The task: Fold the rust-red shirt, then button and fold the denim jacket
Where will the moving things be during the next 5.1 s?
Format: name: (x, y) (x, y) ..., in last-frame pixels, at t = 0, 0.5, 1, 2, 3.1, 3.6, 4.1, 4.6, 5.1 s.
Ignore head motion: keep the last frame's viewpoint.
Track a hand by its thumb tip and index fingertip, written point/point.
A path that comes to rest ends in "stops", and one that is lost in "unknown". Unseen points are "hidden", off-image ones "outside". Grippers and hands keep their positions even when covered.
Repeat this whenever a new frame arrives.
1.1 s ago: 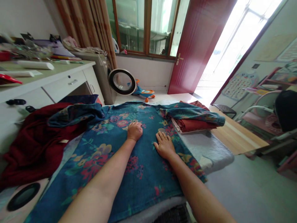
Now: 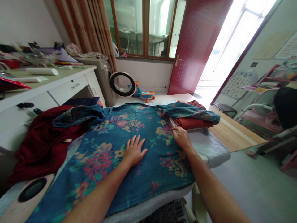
blue floral denim jacket: (132, 144) (127, 147) stops
left hand: (146, 149)/(145, 139) (146, 149)/(145, 140) (143, 154)/(142, 142) (106, 159)/(98, 152) (129, 169)/(132, 157) (136, 171)/(137, 158) stops
right hand: (174, 131)/(171, 129) (150, 150)/(149, 141) (152, 148)/(152, 140) (153, 148)/(153, 140) (144, 164)/(142, 153) (150, 171)/(147, 158) (164, 160)/(167, 148) (150, 155)/(153, 143) (160, 151)/(167, 142)

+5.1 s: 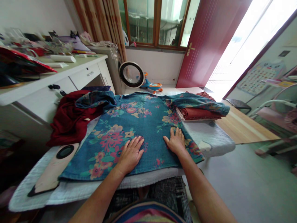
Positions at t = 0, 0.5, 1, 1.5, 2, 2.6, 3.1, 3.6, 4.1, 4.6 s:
left hand: (142, 150)/(144, 140) (153, 131)/(156, 125) (154, 132)/(156, 126) (157, 132)/(153, 124) (156, 132)/(153, 125) (149, 129)/(145, 122) (149, 129)/(146, 122) (149, 129)/(146, 122) stops
right hand: (165, 137)/(172, 129) (157, 131)/(157, 125) (163, 128)/(163, 124) (169, 128)/(166, 123) (169, 128)/(166, 123) (165, 128)/(166, 123) (167, 129)/(166, 123) (168, 127)/(165, 123) (190, 108)/(191, 105) (193, 106)/(197, 100)

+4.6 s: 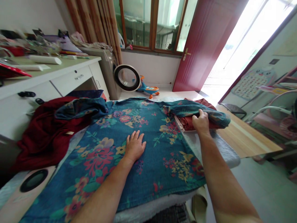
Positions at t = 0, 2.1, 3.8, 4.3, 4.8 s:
blue floral denim jacket: (130, 142) (128, 145) (122, 147) (117, 149) (118, 150)
left hand: (144, 142)/(144, 134) (148, 131)/(149, 128) (111, 128)/(109, 121) (154, 154)/(152, 141) (149, 157)/(150, 142)
right hand: (194, 116)/(198, 109) (190, 148)/(189, 150) (143, 184)/(141, 170) (172, 179)/(170, 175) (176, 190)/(170, 174)

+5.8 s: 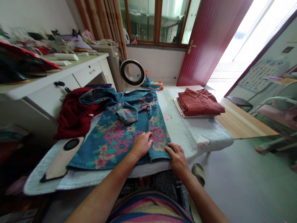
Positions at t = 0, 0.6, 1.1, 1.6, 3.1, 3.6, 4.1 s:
left hand: (151, 140)/(153, 136) (150, 141)/(153, 137) (154, 157)/(159, 153) (151, 159)/(161, 156) (152, 126)/(152, 121) (150, 117)/(152, 115) (152, 117)/(153, 114)
right hand: (173, 155)/(164, 148) (175, 157)/(167, 148) (174, 157)/(166, 148) (174, 158)/(166, 149) (155, 144)/(157, 133) (155, 145)/(157, 134) (157, 136)/(157, 127)

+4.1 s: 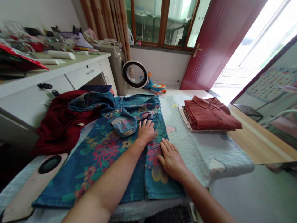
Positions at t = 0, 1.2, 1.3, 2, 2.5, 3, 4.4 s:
blue floral denim jacket: (124, 141) (126, 137) (126, 137) (125, 139) (125, 137) (125, 136) (127, 129)
left hand: (153, 129)/(155, 124) (149, 124)/(141, 110) (148, 124)/(142, 112) (132, 123)/(131, 115) (127, 118)/(128, 115) (142, 111)/(142, 108) (153, 115)/(152, 111)
right hand: (159, 156)/(160, 143) (149, 117)/(152, 112) stops

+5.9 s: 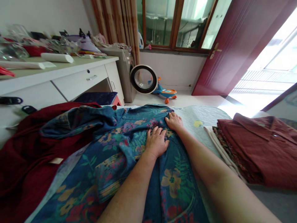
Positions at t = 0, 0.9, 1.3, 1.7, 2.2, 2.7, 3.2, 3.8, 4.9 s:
left hand: (169, 140)/(167, 131) (169, 140)/(167, 131) (169, 140)/(167, 130) (169, 140)/(167, 130) (169, 140)/(167, 131) (169, 140)/(167, 131) (169, 140)/(166, 131) (168, 140)/(166, 132) (166, 150)/(166, 137)

